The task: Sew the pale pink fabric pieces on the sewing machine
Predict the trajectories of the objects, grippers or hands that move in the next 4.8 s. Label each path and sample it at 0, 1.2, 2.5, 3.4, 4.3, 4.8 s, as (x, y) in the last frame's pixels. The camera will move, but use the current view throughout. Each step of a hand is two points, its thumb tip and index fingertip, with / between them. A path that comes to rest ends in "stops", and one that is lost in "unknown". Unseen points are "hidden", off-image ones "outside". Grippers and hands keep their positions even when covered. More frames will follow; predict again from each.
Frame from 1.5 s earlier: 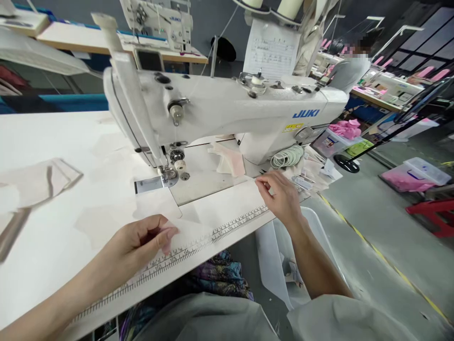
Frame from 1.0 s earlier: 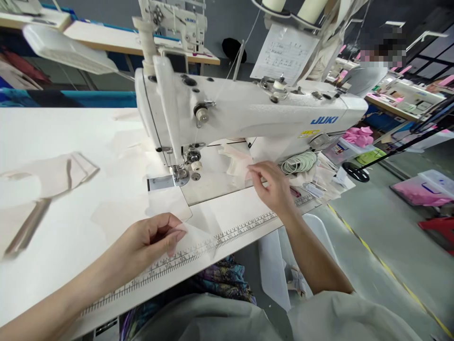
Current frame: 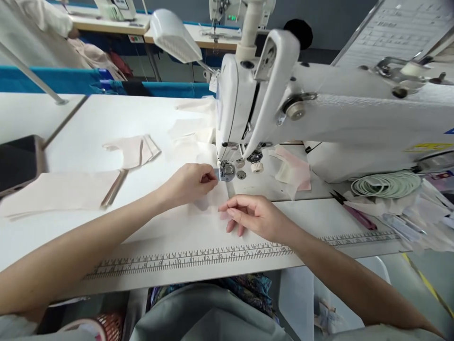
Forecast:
sheer pale pink fabric piece: (197, 208) (198, 205) (186, 200) stops
left hand: (216, 181)/(213, 187) (215, 180)/(211, 183) (220, 212)/(221, 198) (220, 211)/(220, 192) stops
right hand: (223, 211)/(219, 214) (233, 202)/(231, 210) (228, 204)/(223, 188) (227, 201)/(222, 184) (230, 202)/(224, 188) (228, 203)/(223, 190)

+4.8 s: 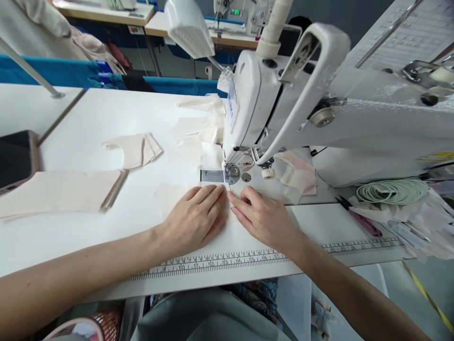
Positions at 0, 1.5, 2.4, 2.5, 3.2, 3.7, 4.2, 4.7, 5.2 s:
sheer pale pink fabric piece: (189, 203) (193, 186) (195, 182) (195, 182) (199, 183) (199, 182) stops
left hand: (225, 216)/(225, 197) (220, 199)/(224, 187) (220, 196)/(227, 182) (220, 196)/(227, 183) (221, 205)/(224, 204) stops
right hand: (234, 207)/(228, 193) (233, 193)/(228, 181) (250, 167)/(252, 173) (249, 169)/(251, 175) (239, 204)/(236, 201) (240, 201)/(237, 203) (245, 217)/(238, 213) (245, 217)/(238, 214) (246, 216)/(242, 215)

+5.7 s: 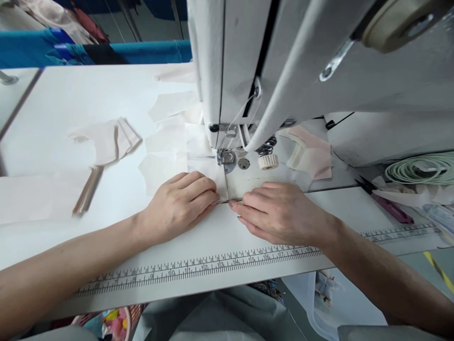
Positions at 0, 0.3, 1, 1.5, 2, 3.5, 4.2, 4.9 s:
right hand: (242, 213)/(235, 208) (241, 213)/(233, 208) (235, 220)/(224, 208) (240, 215)/(230, 207) (241, 210)/(233, 203) (245, 205)/(233, 198) (244, 206)/(229, 198) (244, 213)/(232, 205)

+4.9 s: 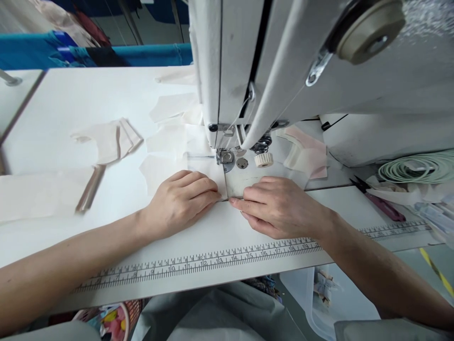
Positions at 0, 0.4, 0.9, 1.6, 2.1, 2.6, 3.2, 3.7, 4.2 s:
sheer pale pink fabric piece: (184, 170) (184, 170) (184, 170) (182, 173) (182, 174) (181, 174) (181, 169) (196, 154) (197, 156)
left hand: (215, 196)/(220, 196) (216, 198)/(222, 197) (219, 198)/(220, 198) (219, 203)/(221, 201) (220, 210)/(222, 205) (222, 213)/(221, 207) (220, 205)/(222, 197) (216, 197)/(217, 193) (216, 193)/(220, 188)
right hand: (242, 210)/(231, 203) (244, 206)/(232, 200) (243, 205)/(228, 197) (239, 207)/(225, 198) (234, 209)/(226, 202) (236, 209)/(226, 201) (236, 201)/(224, 194) unknown

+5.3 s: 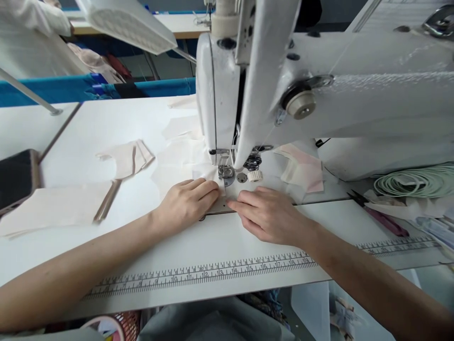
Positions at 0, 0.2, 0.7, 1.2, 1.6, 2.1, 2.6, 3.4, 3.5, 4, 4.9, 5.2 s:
left hand: (216, 196)/(219, 195) (218, 194)/(219, 194) (219, 196)/(219, 197) (219, 194)/(220, 196) (219, 196)/(220, 197) (218, 198)/(218, 198) (219, 195)/(220, 196) (216, 200)/(220, 198) (218, 201)/(220, 199) (219, 204)/(219, 199) (219, 209)/(221, 202) (215, 203)/(221, 193)
right hand: (240, 211)/(228, 206) (235, 213)/(224, 204) (233, 212)/(229, 208) (232, 212)/(225, 205) (233, 212)/(228, 209) (234, 213)/(227, 208) (235, 211)/(226, 200) (235, 210)/(228, 205) (235, 210)/(229, 205) (236, 207)/(226, 198) (235, 206)/(223, 195) (233, 198)/(223, 188)

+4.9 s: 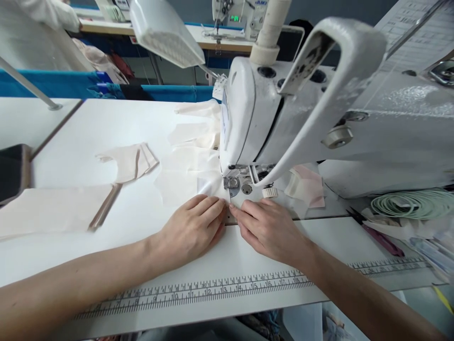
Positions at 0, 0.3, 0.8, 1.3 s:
sheer pale pink fabric piece: (192, 188) (191, 184) (190, 176) (190, 176)
left hand: (226, 222)/(227, 214) (221, 215)/(227, 204) (221, 202)/(225, 192) (220, 200)/(224, 190)
right hand: (241, 218)/(228, 206) (239, 210)/(228, 199) (240, 201)/(234, 192) (248, 186)/(253, 193)

